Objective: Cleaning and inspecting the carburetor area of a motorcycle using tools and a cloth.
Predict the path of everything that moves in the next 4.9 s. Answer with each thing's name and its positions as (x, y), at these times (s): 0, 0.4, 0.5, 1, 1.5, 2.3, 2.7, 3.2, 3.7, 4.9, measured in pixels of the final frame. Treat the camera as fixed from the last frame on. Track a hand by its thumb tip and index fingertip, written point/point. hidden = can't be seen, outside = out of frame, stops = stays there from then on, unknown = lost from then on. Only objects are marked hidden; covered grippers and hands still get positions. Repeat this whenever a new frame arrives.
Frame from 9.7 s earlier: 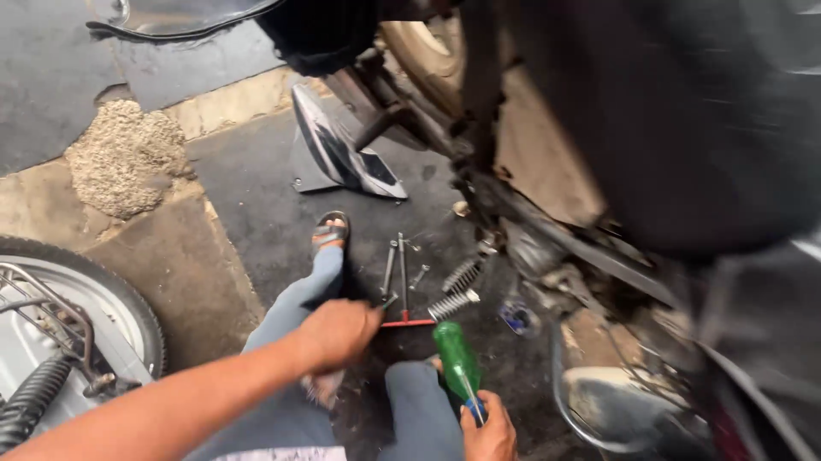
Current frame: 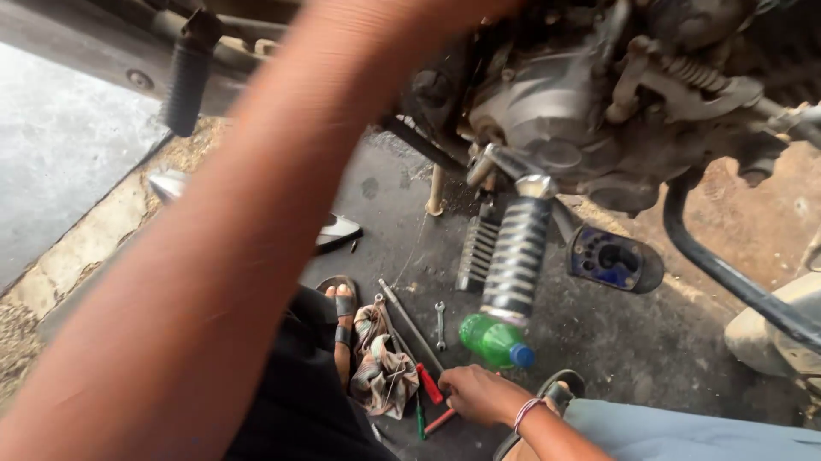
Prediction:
red T-handle socket wrench: (430, 353) (414, 328) (413, 327) (414, 331) (409, 307) (431, 324) (432, 326) (421, 320) (375, 297) (356, 302)
small steel socket: (385, 287) (392, 296) (390, 295) (394, 243) (375, 226) (380, 285) (380, 285) (380, 285) hidden hidden
right hand: (452, 397)/(443, 390) (425, 341)/(428, 336) (427, 342)/(431, 332) (407, 324)/(410, 307) (391, 298)/(389, 284) (450, 284)/(459, 276) (448, 294)/(463, 292) (421, 302)/(432, 293) (361, 307)/(366, 289) (359, 314)/(353, 313)

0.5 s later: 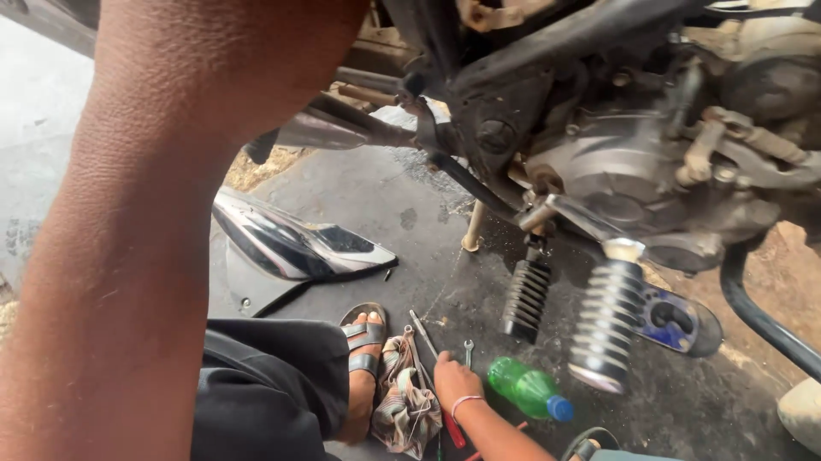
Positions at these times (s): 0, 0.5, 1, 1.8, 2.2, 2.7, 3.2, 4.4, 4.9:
red T-handle socket wrench: (435, 353) (438, 357) (438, 332) (453, 351) (454, 353) (443, 346) (401, 319) (395, 322) (413, 269)
small steel socket: (414, 318) (424, 265) (415, 246) (410, 307) (410, 307) (410, 307) hidden hidden hidden
right hand: (448, 370)/(453, 360) (431, 349)/(435, 332) (421, 321)/(420, 306) (475, 311)/(484, 304) (472, 321)/(487, 320) (445, 327)/(456, 319) (388, 328)/(394, 309) (390, 335)/(383, 334) (462, 259)/(440, 242)

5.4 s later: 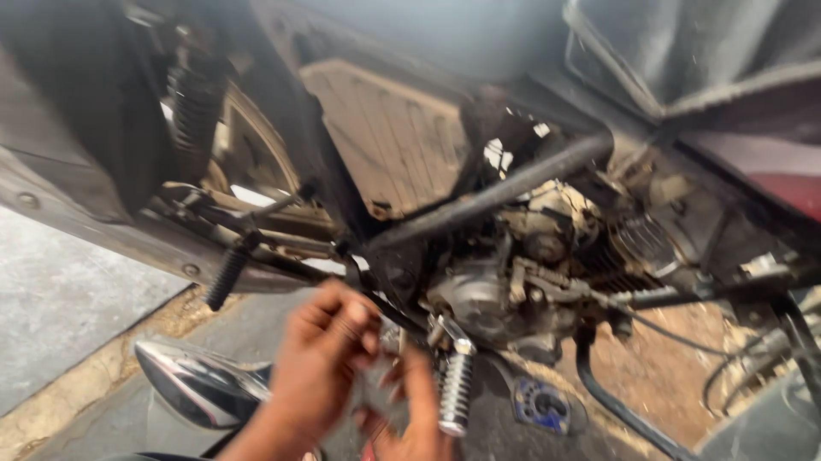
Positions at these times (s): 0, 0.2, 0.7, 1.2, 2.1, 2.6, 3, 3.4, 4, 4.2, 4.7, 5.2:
red T-handle socket wrench: (359, 397) (331, 390) (403, 361) (438, 303) (392, 260) (395, 264) (426, 245) (405, 273) (396, 261) stops
chrome kick-start lever with ribbed grip: (457, 374) (548, 367) (549, 296) stops
left hand: (365, 312)/(368, 320) (340, 297)/(346, 302) (399, 238)/(413, 241) (450, 290)/(457, 251) (276, 331)/(286, 303) (304, 359)/(304, 339) (338, 315)/(358, 347) (333, 327)/(337, 322) (321, 312)/(318, 301) (322, 311)/(318, 305) (326, 317)/(321, 304) (325, 319)/(319, 308)

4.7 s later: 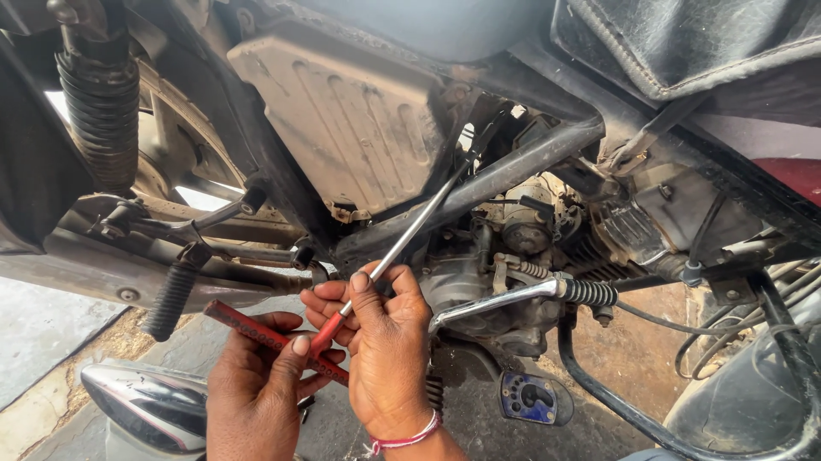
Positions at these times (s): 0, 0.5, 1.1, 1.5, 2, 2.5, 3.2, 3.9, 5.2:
red T-handle socket wrench: (382, 266) (384, 271) (379, 273) (382, 273) (382, 271) (383, 271) (389, 271) (391, 281) (390, 305)
left hand: (302, 340)/(295, 323) (301, 345)/(292, 329) (303, 348)/(291, 332) (307, 349)/(297, 331) (312, 355)/(295, 337) (338, 389)/(347, 363) (315, 358)/(286, 319) (278, 372)/(285, 314) (456, 244)/(426, 210)
right hand: (361, 272)/(359, 272) (363, 273)/(358, 274) (361, 274)/(356, 276) (362, 275)/(356, 277) (369, 275)/(359, 271) (380, 272)/(360, 267) (379, 274)/(365, 274) (379, 286)/(370, 286) (402, 275)/(392, 261)

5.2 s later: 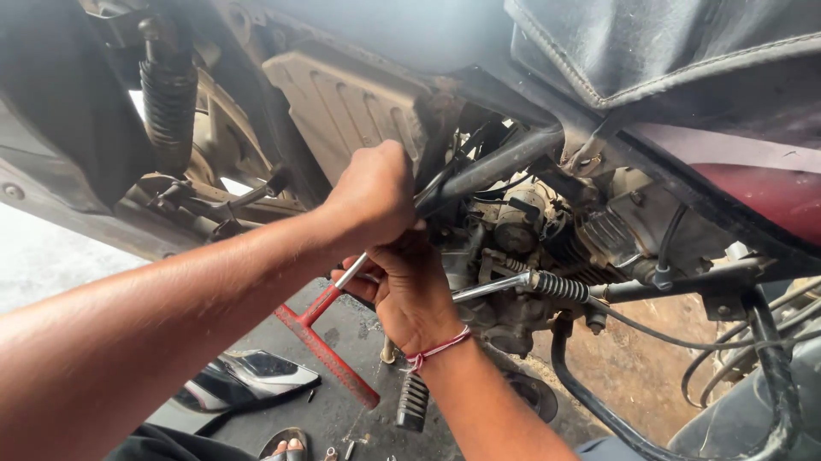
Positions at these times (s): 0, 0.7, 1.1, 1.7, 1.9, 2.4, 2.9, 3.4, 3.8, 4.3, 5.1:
red T-handle socket wrench: (359, 264) (353, 264) (354, 258) (362, 260) (364, 259) (369, 265) (362, 262) (371, 258) (368, 261) (375, 261) hidden
left hand: (419, 219)/(396, 190) (427, 216)/(403, 188) (424, 217)/(404, 196) (424, 219)/(404, 181) (407, 212)/(406, 201) (419, 209)/(408, 195) (422, 218)/(408, 183) (433, 215)/(412, 184) (417, 210)/(415, 188) (420, 212)/(420, 192) (372, 338)/(362, 308)
right hand: (367, 236)/(364, 229) (369, 244)/(370, 243) (378, 241)/(374, 239) (367, 245)/(365, 248) (373, 248)/(366, 243) (380, 247)/(378, 238) (378, 241)/(380, 234) (381, 237)/(380, 235) (379, 239)/(376, 238) (396, 239)/(384, 245) unknown

